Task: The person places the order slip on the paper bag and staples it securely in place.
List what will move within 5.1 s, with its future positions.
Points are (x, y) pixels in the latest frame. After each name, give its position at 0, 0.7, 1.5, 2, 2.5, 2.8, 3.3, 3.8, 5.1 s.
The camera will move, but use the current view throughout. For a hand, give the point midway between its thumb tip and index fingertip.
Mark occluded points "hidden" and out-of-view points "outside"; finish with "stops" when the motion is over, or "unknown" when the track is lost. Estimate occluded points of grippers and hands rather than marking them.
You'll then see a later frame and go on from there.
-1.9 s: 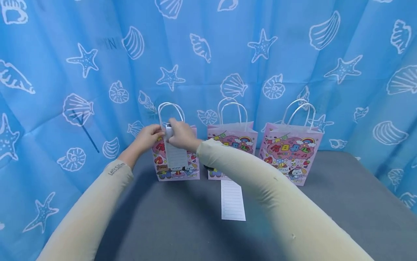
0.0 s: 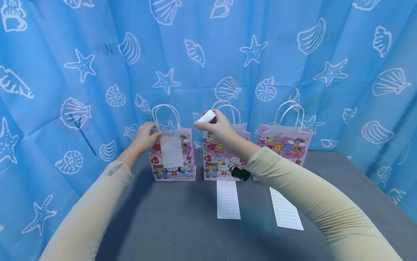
small white stapler: (207, 118) (237, 129) (256, 136) (262, 144) (270, 148) (277, 154) (291, 162) (303, 170) (317, 193)
left hand: (165, 130) (150, 132) (156, 145) (163, 156) (164, 161) (166, 163) (170, 167) (173, 172) (183, 183)
right hand: (204, 119) (238, 127) (257, 132) (264, 139) (271, 146) (277, 150) (291, 156) (305, 164) (324, 187)

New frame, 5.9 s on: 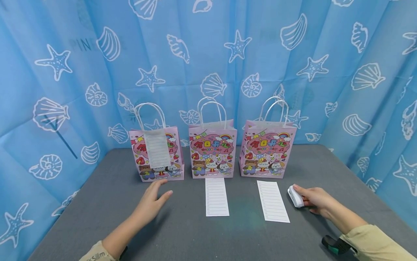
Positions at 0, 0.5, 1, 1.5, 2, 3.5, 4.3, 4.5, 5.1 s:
left hand: (174, 185) (176, 187) (178, 188) (186, 191) (192, 194) (210, 191) (211, 191) (211, 190) (214, 191)
right hand: (300, 191) (300, 190) (299, 179) (276, 177) (254, 183) (228, 190) (226, 192) (225, 193) (229, 185)

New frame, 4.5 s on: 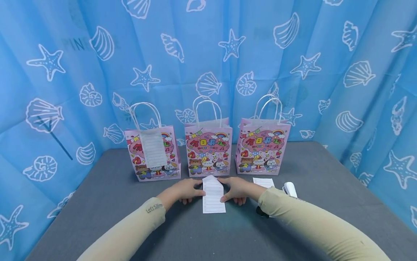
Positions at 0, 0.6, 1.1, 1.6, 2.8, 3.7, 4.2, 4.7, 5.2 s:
white lined order slip: (213, 194) (214, 193) (217, 187) (217, 182) (213, 158) (212, 149) stops
left hand: (208, 188) (211, 189) (212, 184) (211, 178) (203, 141) (202, 124) (206, 131) stops
right hand: (222, 190) (226, 183) (231, 173) (231, 165) (227, 144) (223, 135) (223, 129) stops

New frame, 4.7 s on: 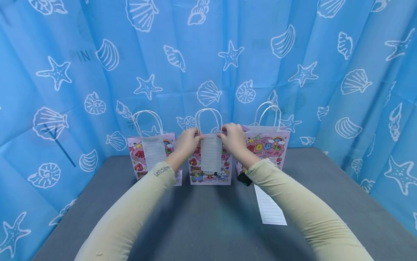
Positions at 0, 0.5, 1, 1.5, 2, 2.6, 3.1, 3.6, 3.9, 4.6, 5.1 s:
small white stapler: (291, 198) (291, 198) (291, 198) (291, 198) (291, 198) (291, 198) (291, 199) (287, 198) (287, 191) (276, 169) (261, 158)
right hand: (223, 133) (224, 133) (258, 138) (286, 151) (294, 169) (296, 186) (295, 195) (290, 198) (288, 190) (276, 169) (266, 152)

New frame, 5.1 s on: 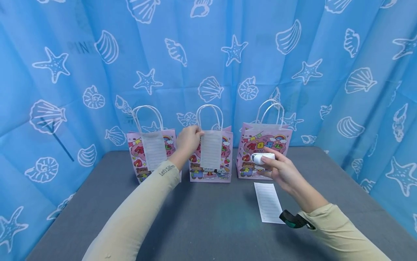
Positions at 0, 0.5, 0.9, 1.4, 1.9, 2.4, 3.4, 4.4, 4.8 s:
small white stapler: (263, 158) (258, 148) (245, 139) (221, 127) (212, 128) (208, 131) stops
right hand: (267, 151) (259, 144) (248, 137) (223, 127) (214, 128) (209, 132) (208, 135) stops

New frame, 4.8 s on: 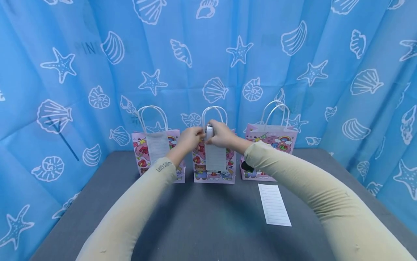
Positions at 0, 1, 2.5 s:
small white stapler: (210, 133) (257, 126) (312, 160)
left hand: (210, 135) (203, 128) (204, 160)
right hand: (210, 136) (257, 124) (312, 156)

